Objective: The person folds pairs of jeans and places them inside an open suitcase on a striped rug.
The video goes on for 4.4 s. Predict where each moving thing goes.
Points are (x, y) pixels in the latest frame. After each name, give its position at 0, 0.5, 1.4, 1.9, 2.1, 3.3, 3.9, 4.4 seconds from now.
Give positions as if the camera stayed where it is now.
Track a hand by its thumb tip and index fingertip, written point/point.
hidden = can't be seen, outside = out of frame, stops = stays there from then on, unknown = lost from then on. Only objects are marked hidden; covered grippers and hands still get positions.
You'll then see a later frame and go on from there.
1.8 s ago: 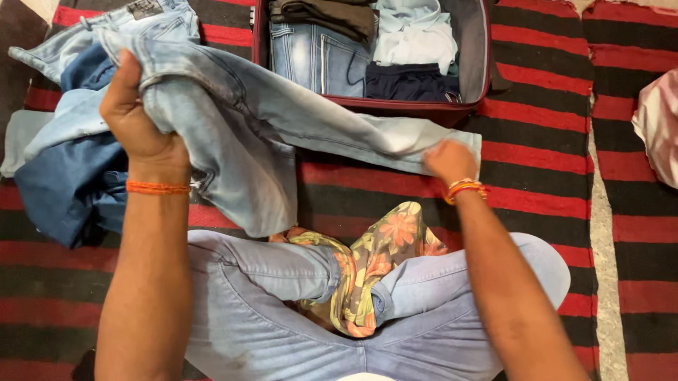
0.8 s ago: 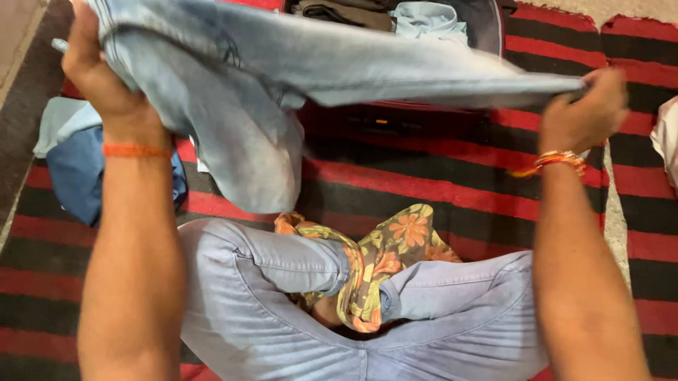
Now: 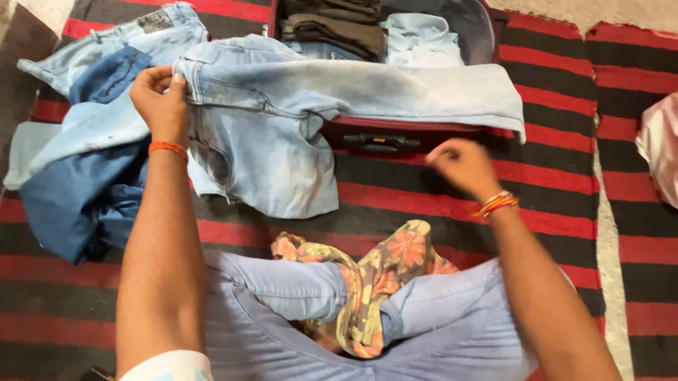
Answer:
light blue faded jeans: (302, 106) (307, 113) (326, 106) (346, 159) (344, 160) (337, 160) (327, 172) (330, 170)
left hand: (180, 78)/(173, 73) (296, 162)/(289, 134) (270, 100)/(270, 59) (346, 211)/(357, 197) (329, 239)/(344, 220) (206, 202)/(215, 204) (191, 212)/(193, 214) (199, 221)/(198, 220)
right hand: (432, 158)/(431, 156) (335, 198)/(335, 186) (354, 188)/(354, 179) (540, 166)/(535, 155) (506, 226)/(494, 214) (553, 220)/(547, 210) (538, 241)/(531, 223) (530, 225)/(526, 222)

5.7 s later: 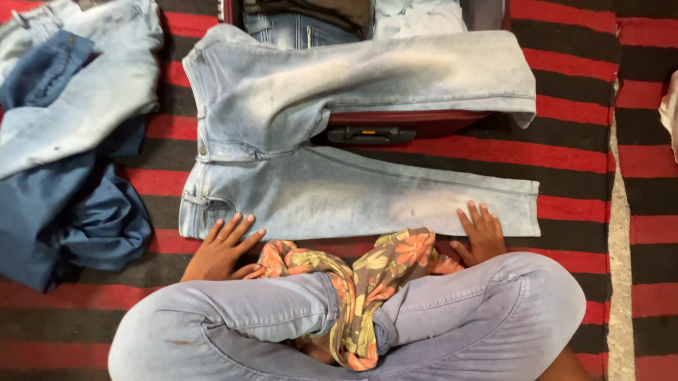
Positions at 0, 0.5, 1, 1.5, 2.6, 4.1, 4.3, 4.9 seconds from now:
light blue faded jeans: (318, 161) (318, 161) (314, 131) (317, 127) (357, 168) (334, 187) (325, 192) (322, 194)
left hand: (257, 266)/(262, 229) (196, 141)/(195, 135) (248, 71)/(239, 33) (257, 76)/(253, 37) (201, 211)/(208, 202) (178, 228)/(168, 222) (177, 231)/(149, 231) (256, 151)/(249, 137)
right hand: (452, 244)/(461, 210) (536, 150)/(539, 137) (499, 73)/(482, 49) (526, 76)/(523, 66) (584, 179)/(581, 165) (526, 192)/(528, 189) (507, 206)/(513, 206) (379, 161)/(385, 147)

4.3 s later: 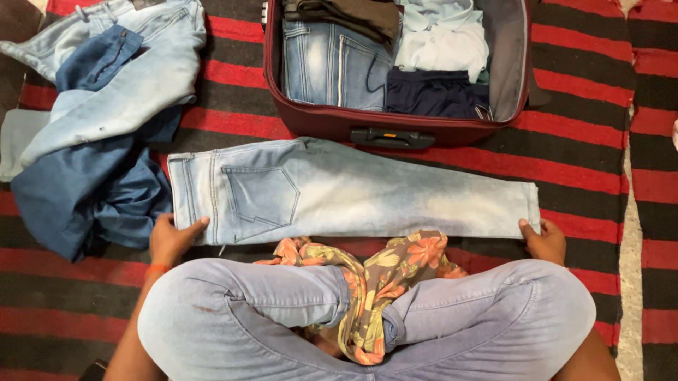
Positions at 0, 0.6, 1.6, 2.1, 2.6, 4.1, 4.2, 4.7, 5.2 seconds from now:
light blue faded jeans: (344, 193) (342, 193) (340, 192) (334, 188) (332, 184) (336, 187) (327, 191) (338, 191) (340, 188)
left hand: (204, 219)/(178, 217) (283, 148)/(278, 135) (289, 149)/(273, 137) (203, 224)/(187, 229) (184, 198)/(178, 205) (236, 193)/(235, 165) (277, 165)/(275, 145) (446, 223)/(444, 177) (451, 222)/(449, 178)
right hand: (521, 217)/(527, 217) (400, 163)/(406, 151) (390, 160)/(398, 163) (346, 207)/(343, 184) (346, 216)/(354, 182) (515, 209)/(528, 216) (504, 212)/(522, 207) (520, 190)/(532, 194) (533, 184)/(564, 171)

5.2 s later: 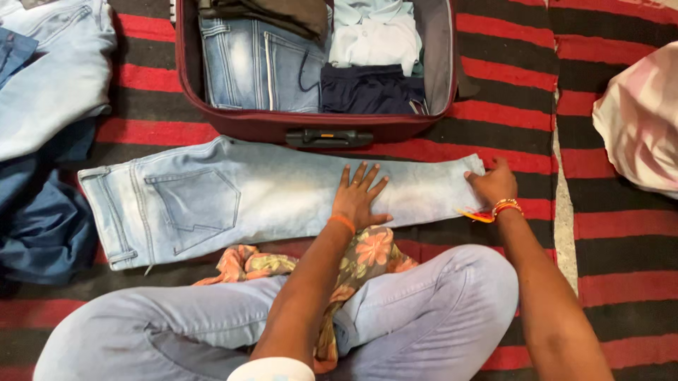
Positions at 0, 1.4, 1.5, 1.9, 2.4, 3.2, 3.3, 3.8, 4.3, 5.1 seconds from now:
light blue faded jeans: (281, 196) (238, 200) (242, 197) (245, 195) (246, 186) (245, 185) (250, 186) (289, 188) (232, 195) (249, 194)
left hand: (392, 221)/(388, 177) (318, 180)/(317, 153) (323, 195)/(317, 166) (322, 193)/(315, 162) (320, 200)/(305, 170) (314, 220)/(308, 173) (317, 218)/(310, 175) (355, 232)/(347, 196) (254, 154)/(289, 154) (251, 177)/(242, 182)
right hand: (469, 175)/(495, 160) (333, 174)/(356, 153) (334, 172)/(362, 159) (333, 165)/(366, 152) (348, 166)/(384, 155) (364, 157)/(365, 150) (370, 156)/(371, 148) (399, 165)/(416, 145) (284, 175)/(286, 143) (315, 174)/(329, 171)

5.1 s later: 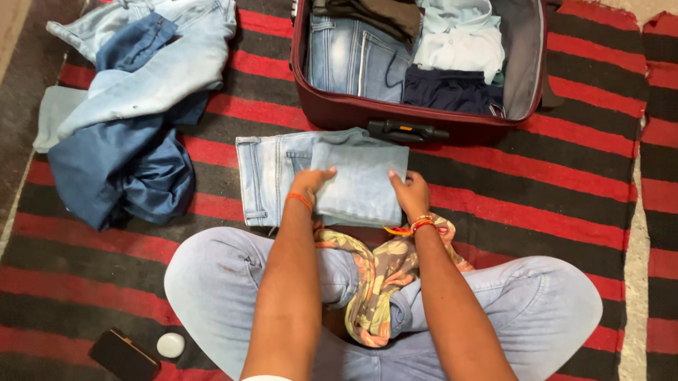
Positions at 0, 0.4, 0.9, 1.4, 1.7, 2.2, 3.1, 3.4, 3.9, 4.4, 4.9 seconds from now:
light blue faded jeans: (331, 182) (334, 179) (335, 182) (339, 181) (344, 181) (337, 184) (348, 182) (373, 187) (354, 177) (347, 184) (342, 187)
left hand: (337, 167)/(326, 172) (328, 152)/(317, 163) (341, 159)/(342, 164) (344, 159)/(346, 161) (350, 162)/(350, 163) (357, 179)/(355, 155) (300, 169)/(268, 170) (316, 169)/(294, 163) (312, 147)/(316, 169) (316, 168)/(316, 165) (318, 161)/(304, 174)
right hand: (393, 172)/(405, 173) (389, 171)/(400, 173) (394, 172)/(395, 173) (394, 177)/(411, 164) (420, 167)/(436, 162) (358, 191)/(365, 164) (408, 182)/(413, 172) (431, 186)/(449, 169) (328, 190)/(326, 179) (374, 174)/(387, 165) (355, 186)/(357, 178)

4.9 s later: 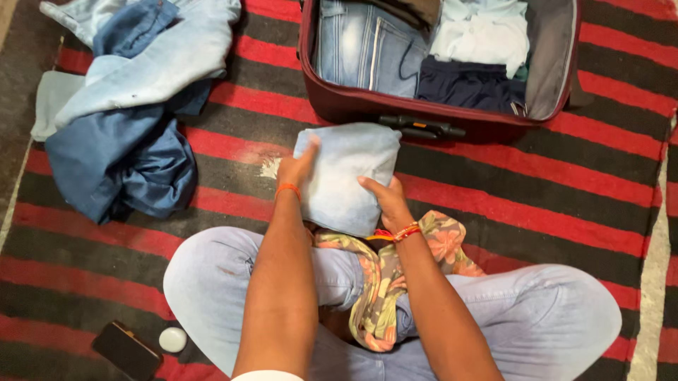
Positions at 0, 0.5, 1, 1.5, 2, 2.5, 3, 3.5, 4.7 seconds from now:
light blue faded jeans: (347, 177) (335, 163) (370, 190) (376, 191) (374, 191) (384, 178) (379, 168) (375, 174) (434, 161)
left hand: (324, 148)/(309, 161) (321, 125)/(361, 141) (355, 140)/(401, 154) (366, 156)/(408, 165) (360, 166)/(395, 168) (362, 158)/(351, 148) (373, 156)/(377, 128) (374, 171)/(359, 140) (392, 178)/(392, 138)
right hand: (361, 177)/(363, 168) (355, 209)/(343, 196) (369, 213)/(390, 144) (363, 209)/(389, 146) (426, 165)/(430, 136) (420, 172)/(431, 162) (388, 163)/(396, 137) (384, 174)/(404, 145) (460, 187)/(474, 157)

